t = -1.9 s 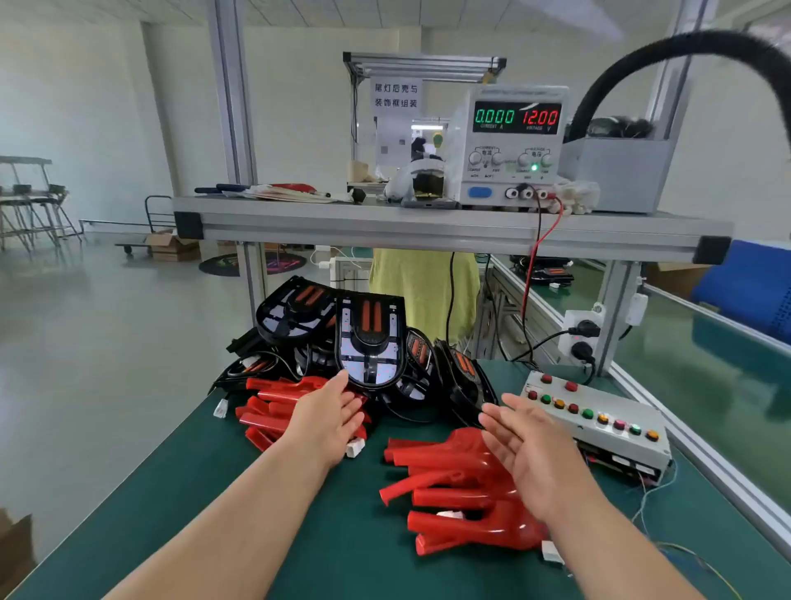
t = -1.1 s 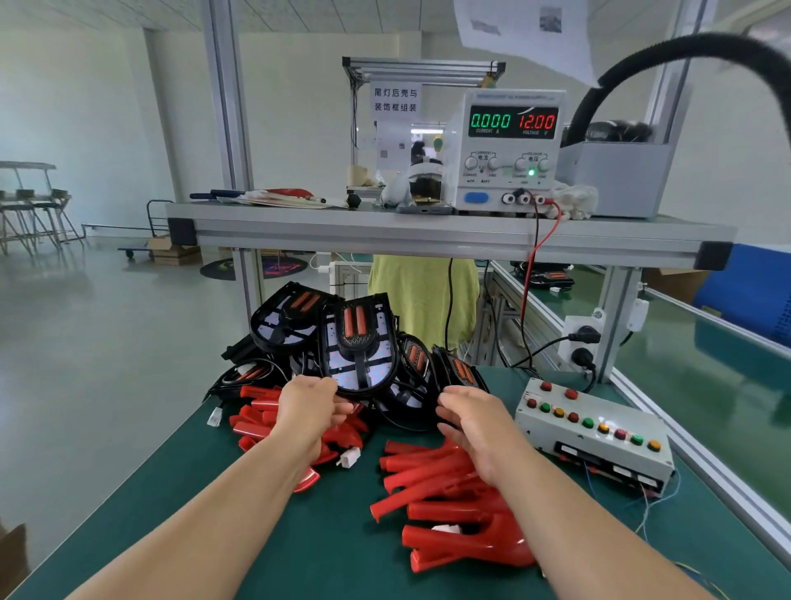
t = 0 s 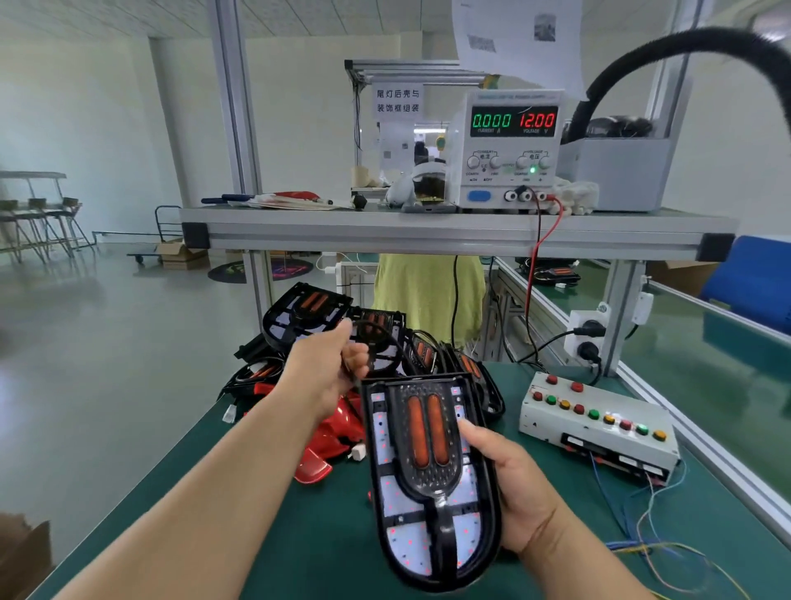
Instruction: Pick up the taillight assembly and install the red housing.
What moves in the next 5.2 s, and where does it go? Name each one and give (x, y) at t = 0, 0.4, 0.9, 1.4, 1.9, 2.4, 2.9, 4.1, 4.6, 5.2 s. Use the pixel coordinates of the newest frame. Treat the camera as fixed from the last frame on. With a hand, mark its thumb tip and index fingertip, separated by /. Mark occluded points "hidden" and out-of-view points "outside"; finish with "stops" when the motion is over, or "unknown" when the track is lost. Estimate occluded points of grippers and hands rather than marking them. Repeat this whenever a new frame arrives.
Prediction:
black taillight assembly with cable: (430, 476) (442, 429) (409, 421) (407, 594) (458, 585) (477, 594) (464, 594) (457, 582) (453, 563) (453, 567)
red housing cover: hidden hidden hidden hidden hidden hidden hidden (430, 443) outside outside
left hand: (348, 322)/(357, 335) (359, 363)/(378, 363) (336, 364)/(350, 371) (402, 497)/(431, 422) (348, 511)/(354, 513) (313, 510)/(325, 508) (330, 492)/(330, 474) (394, 482)/(398, 461) outside/(434, 585) outside/(454, 595)
right hand: (446, 427)/(404, 437) (462, 395)/(419, 385) (423, 369)/(390, 374) (368, 532)/(359, 532) (454, 542)/(414, 538) (446, 551)/(430, 553) (424, 548)/(409, 520) (523, 514)/(490, 529) (522, 497)/(478, 507) (514, 509)/(473, 510)

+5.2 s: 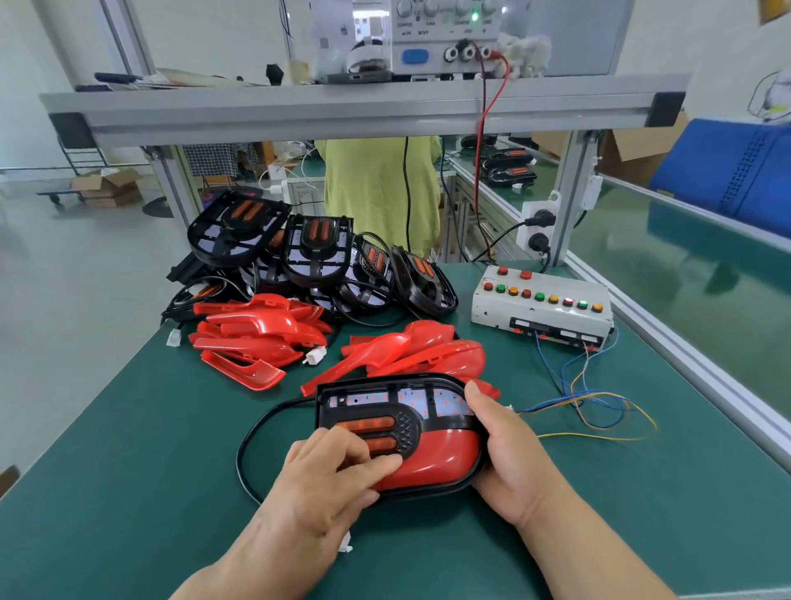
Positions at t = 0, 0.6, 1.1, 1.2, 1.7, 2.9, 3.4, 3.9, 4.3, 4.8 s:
red housing cover: (426, 465) (425, 473) (408, 466) (409, 461) (407, 470) stops
red housing cover: (243, 370) (243, 370) (243, 370) (243, 370) (243, 370) (243, 370) (251, 372) (296, 343) (401, 379) (432, 390)
left hand: (363, 499)/(402, 457) (368, 499)/(404, 455) (324, 450)/(319, 446) (320, 468)/(328, 465) (340, 464)/(351, 474) (331, 452)/(338, 458) (219, 376)/(239, 352) (267, 356)/(282, 355) (367, 341)/(385, 350) (406, 383)/(405, 365)
right hand: (460, 382)/(422, 388) (431, 455)/(424, 388) (434, 446)/(424, 392) (432, 443)/(423, 389) (428, 452)/(422, 392) (442, 410)/(421, 389) (444, 401)/(421, 383) (458, 390)/(422, 388) (461, 384)/(420, 388) (440, 400)/(426, 381)

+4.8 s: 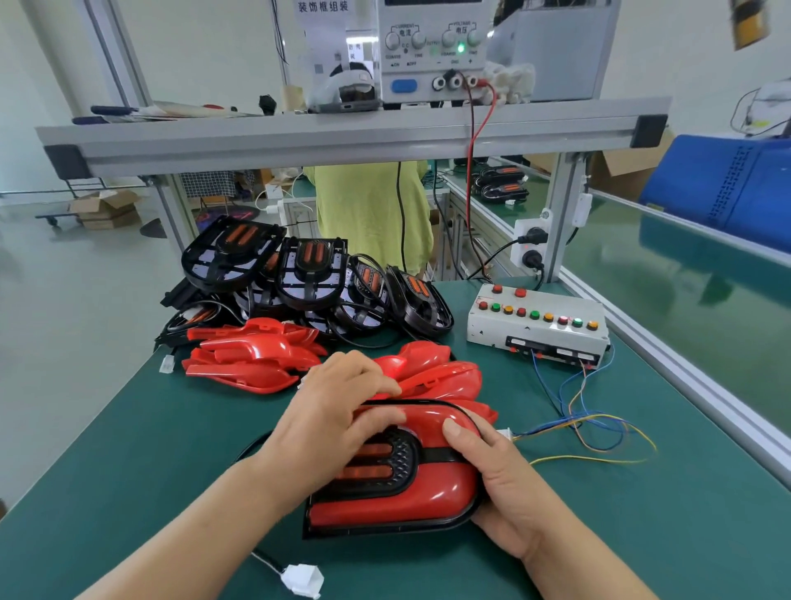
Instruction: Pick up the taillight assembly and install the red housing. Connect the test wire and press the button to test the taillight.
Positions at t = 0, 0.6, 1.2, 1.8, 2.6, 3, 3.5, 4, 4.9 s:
red housing cover: (426, 421) (423, 418) (421, 421) (408, 413) (409, 419) (409, 419) (411, 414) (410, 416) (428, 429)
left hand: (401, 410)/(400, 390) (373, 416)/(397, 391) (366, 420)/(393, 396) (337, 386)/(360, 395) (345, 402)/(359, 418) (343, 394)/(369, 416) (311, 386)/(319, 400) (283, 593)/(295, 575) (349, 377)/(358, 370)
right hand: (437, 426)/(422, 406) (469, 399)/(427, 412) (460, 399)/(418, 411) (430, 427)/(423, 410) (426, 442)/(425, 410) (430, 425)/(424, 406) (435, 427)/(426, 410) (437, 424)/(427, 411) (505, 423)/(497, 395)

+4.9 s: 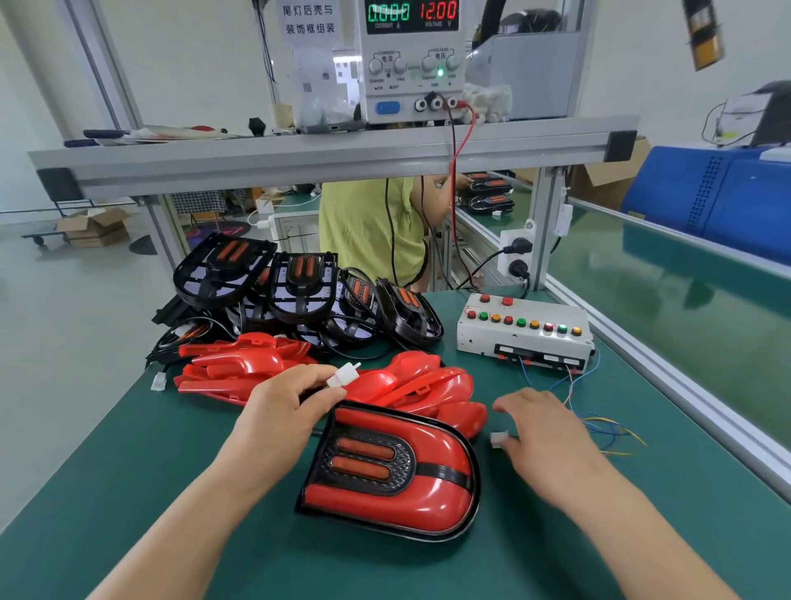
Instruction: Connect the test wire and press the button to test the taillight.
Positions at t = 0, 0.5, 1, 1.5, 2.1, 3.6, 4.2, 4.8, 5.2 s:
black taillight assembly with cable: (391, 470) (391, 470) (391, 470) (391, 470) (391, 470) (407, 480) (422, 463) stops
red housing cover: (391, 506) (391, 506) (391, 506) (391, 506) (391, 506) (408, 519) (429, 492) stops
red housing cover: (413, 433) (413, 433) (413, 433) (413, 433) (413, 433) (427, 438) (433, 416) stops
colored test wires with white connector: (593, 428) (588, 415) (487, 392) (484, 396) (478, 396) (490, 394) (507, 403) stops
left hand: (341, 388)/(349, 381) (345, 371)/(359, 370) (376, 384)/(380, 365) (414, 390)/(423, 375) (423, 386)/(431, 373) (370, 386)/(349, 417) (370, 383)/(366, 397) (364, 392)/(364, 397) (362, 395)/(366, 395)
right hand: (495, 428)/(486, 402) (506, 410)/(503, 413) (441, 382)/(426, 368) (439, 388)/(435, 372) (432, 389)/(429, 333) (452, 381)/(441, 369) (478, 334)/(471, 331) (444, 352)/(468, 360) (445, 354)/(468, 353)

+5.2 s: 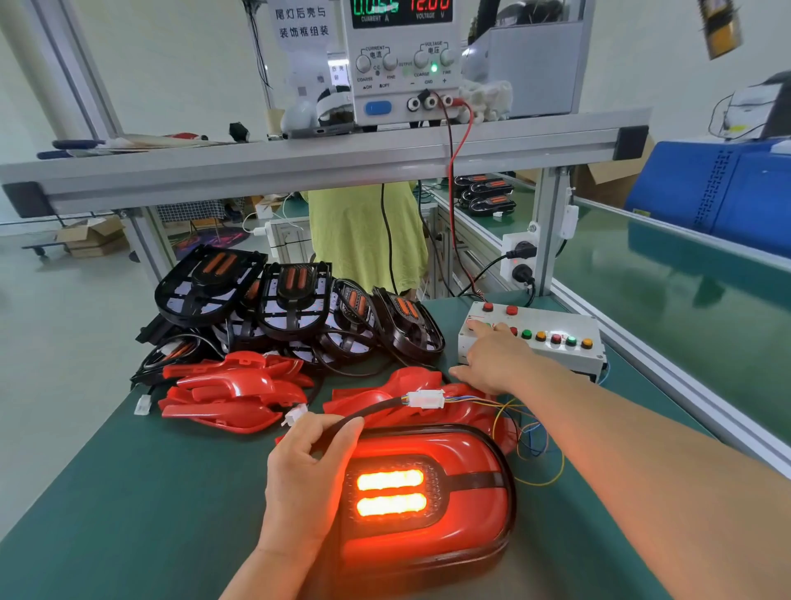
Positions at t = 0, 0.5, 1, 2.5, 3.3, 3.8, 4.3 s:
right hand: (447, 370)/(472, 367) (447, 373)/(472, 369) (489, 344)/(501, 319) (484, 365)/(493, 319) (490, 375)/(492, 319) stops

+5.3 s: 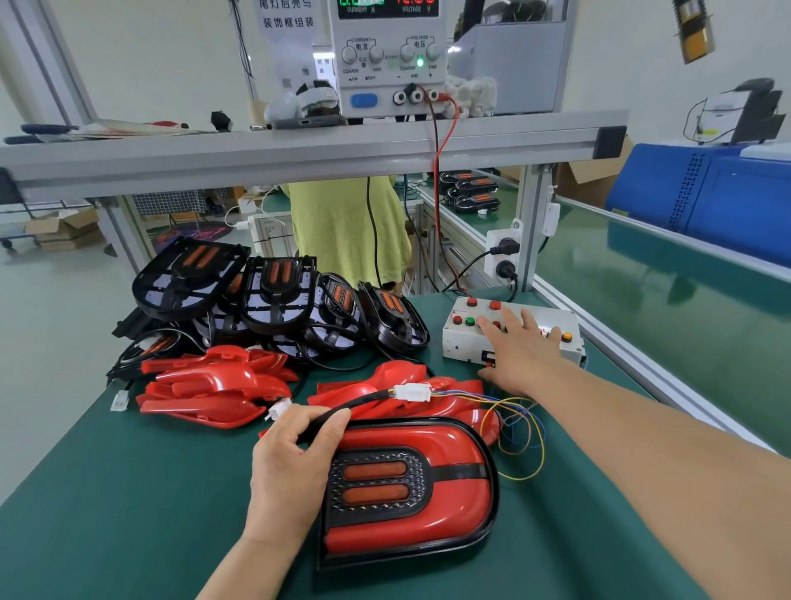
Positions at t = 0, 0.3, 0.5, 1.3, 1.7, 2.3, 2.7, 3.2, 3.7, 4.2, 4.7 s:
colored test wires with white connector: (499, 413) (499, 413) (499, 413) (499, 413) (499, 413) (499, 413) (499, 413) (502, 442) (502, 446) (502, 433) (508, 431)
left hand: (345, 413)/(346, 414) (344, 412)/(344, 414) (344, 412)/(343, 415) (342, 413)/(341, 422) (343, 413)/(344, 423) (343, 414)/(343, 422) (344, 411)/(343, 422) (341, 409)/(341, 413) (336, 411)/(338, 415) (403, 398)/(383, 372) (407, 395)/(409, 394)
right hand: (475, 370)/(479, 311) (475, 370)/(480, 312) (477, 370)/(480, 313) (478, 370)/(479, 314) (479, 373)/(479, 314) (478, 372)/(482, 311) (466, 328)/(470, 300) (405, 404)/(410, 377) (416, 394)/(405, 390) (411, 398)/(406, 389) (408, 399)/(398, 387)

